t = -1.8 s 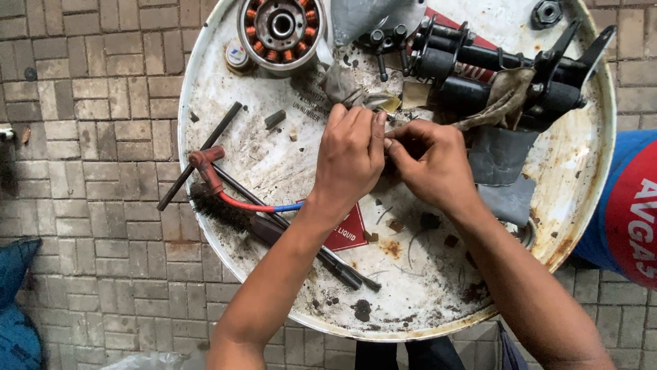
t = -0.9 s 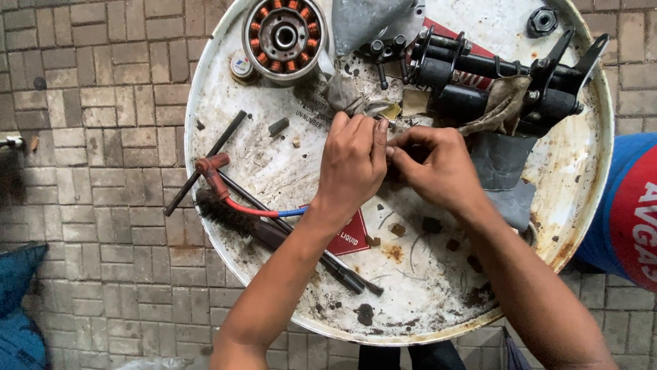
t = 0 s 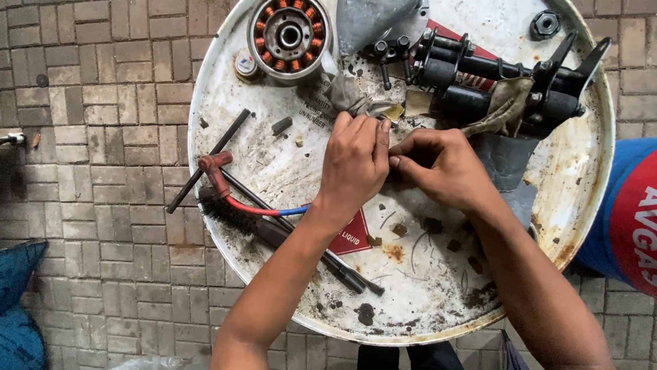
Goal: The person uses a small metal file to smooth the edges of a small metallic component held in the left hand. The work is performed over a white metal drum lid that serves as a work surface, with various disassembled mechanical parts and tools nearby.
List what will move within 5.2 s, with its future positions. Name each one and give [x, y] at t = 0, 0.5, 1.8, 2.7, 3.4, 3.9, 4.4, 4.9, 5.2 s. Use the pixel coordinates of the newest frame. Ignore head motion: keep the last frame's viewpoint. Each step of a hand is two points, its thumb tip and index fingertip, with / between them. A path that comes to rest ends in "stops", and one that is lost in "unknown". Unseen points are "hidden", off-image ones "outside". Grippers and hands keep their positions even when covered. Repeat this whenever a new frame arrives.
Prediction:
small flat abrasive file strip: [390, 156] hidden [388, 151] [393, 141] [394, 155] [394, 157] [392, 160] [392, 148] [392, 152]
right hand: [398, 159]/[391, 156] [395, 149]/[391, 145] [396, 153]/[390, 149] [395, 143]/[392, 141] [401, 161]/[396, 160] [399, 159]/[395, 158] [391, 166]/[388, 164] [397, 149]/[390, 142] [399, 154]/[390, 148]

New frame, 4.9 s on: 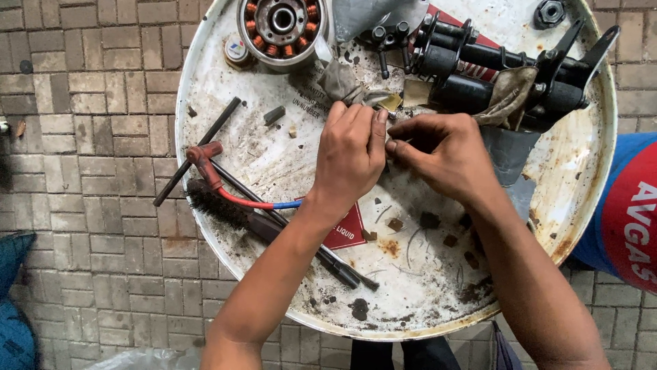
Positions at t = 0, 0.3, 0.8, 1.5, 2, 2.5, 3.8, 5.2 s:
right hand: [394, 141]/[387, 133] [396, 146]/[387, 140] [394, 145]/[387, 139] [395, 153]/[391, 147] [391, 137]/[391, 132] [402, 146]/[400, 139] stops

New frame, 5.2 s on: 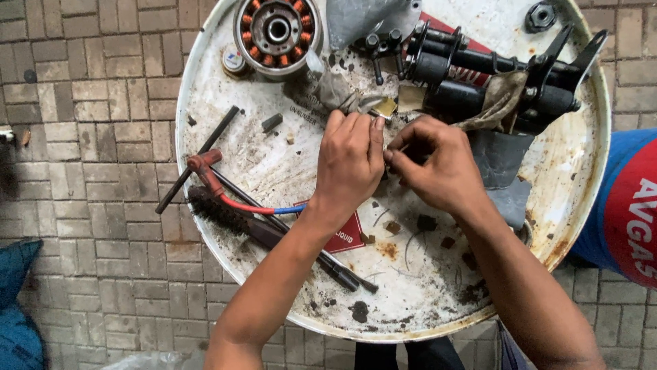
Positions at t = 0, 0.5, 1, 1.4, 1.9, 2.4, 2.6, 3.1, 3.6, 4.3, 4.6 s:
small flat abrasive file strip: [387, 150] [393, 132] [390, 149] [389, 149] [387, 144] [389, 145] [388, 139] [388, 139] [387, 141] [391, 147] [392, 149]
left hand: [380, 119]/[373, 146] [382, 122]/[374, 146] [386, 123]/[369, 146] [394, 125]/[371, 147] [387, 120]/[373, 144] [385, 117]/[370, 143] [385, 118]/[373, 143] [386, 118]/[371, 142] [384, 119]/[370, 143] [378, 117]/[369, 140] [378, 116]/[368, 141]
right hand: [395, 152]/[393, 147] [397, 134]/[401, 132] [403, 147]/[406, 142] [396, 148]/[395, 141] [396, 146]/[394, 141] [395, 148]/[398, 144] [394, 137]/[397, 133] [392, 139]/[393, 136] [394, 141]/[396, 138] [394, 143]/[396, 161] [390, 149]/[394, 162]

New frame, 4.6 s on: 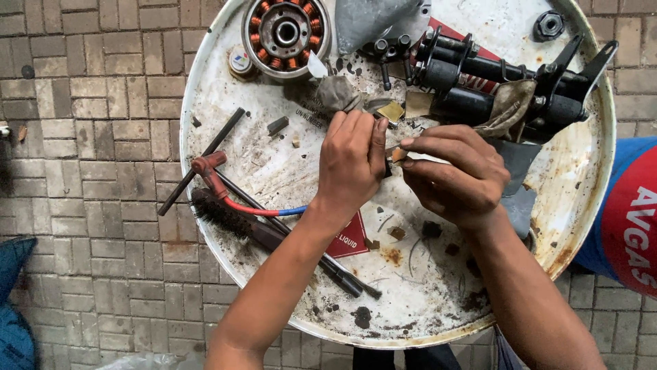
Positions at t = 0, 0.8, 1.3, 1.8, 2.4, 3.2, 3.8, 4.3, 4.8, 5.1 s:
small black metal component (ignition coil with red and blue lead): [388, 166] [387, 166] [374, 150] [374, 151] [390, 165] [388, 168] [382, 176] [382, 174] [386, 177] [393, 171]
left hand: [385, 120]/[373, 145] [384, 118]/[372, 144] [388, 127]/[374, 147] [389, 140]/[374, 146] [384, 121]/[377, 140] [385, 122]/[377, 141] [401, 142]/[396, 147] [396, 133]/[399, 134] [392, 128]/[391, 130] [374, 122]/[378, 129]
right hand: [396, 154]/[400, 167] [413, 150]/[407, 144] [408, 140]/[413, 137] [408, 140]/[410, 134] [398, 144]/[393, 138] [401, 140]/[400, 128] [402, 167]/[397, 163] [396, 163]/[408, 156] [406, 155]/[412, 151] [402, 159]/[395, 152]

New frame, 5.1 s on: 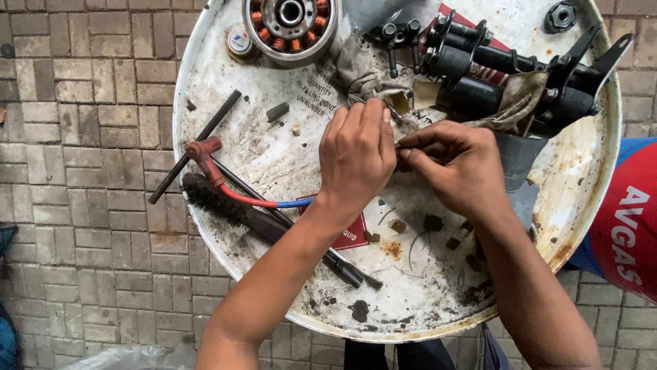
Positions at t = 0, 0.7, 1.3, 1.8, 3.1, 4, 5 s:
small flat abrasive file strip: [400, 148] [399, 139] [397, 139] [397, 143] [397, 134] hidden hidden
left hand: [381, 111]/[385, 118] [385, 112]/[378, 129] [396, 115]/[377, 131] stops
right hand: [408, 151]/[401, 144] [401, 139]/[401, 135] [396, 144]/[400, 139] [394, 150]/[399, 140] [400, 135]/[402, 136] [391, 125]/[401, 134] [394, 132]/[401, 136]

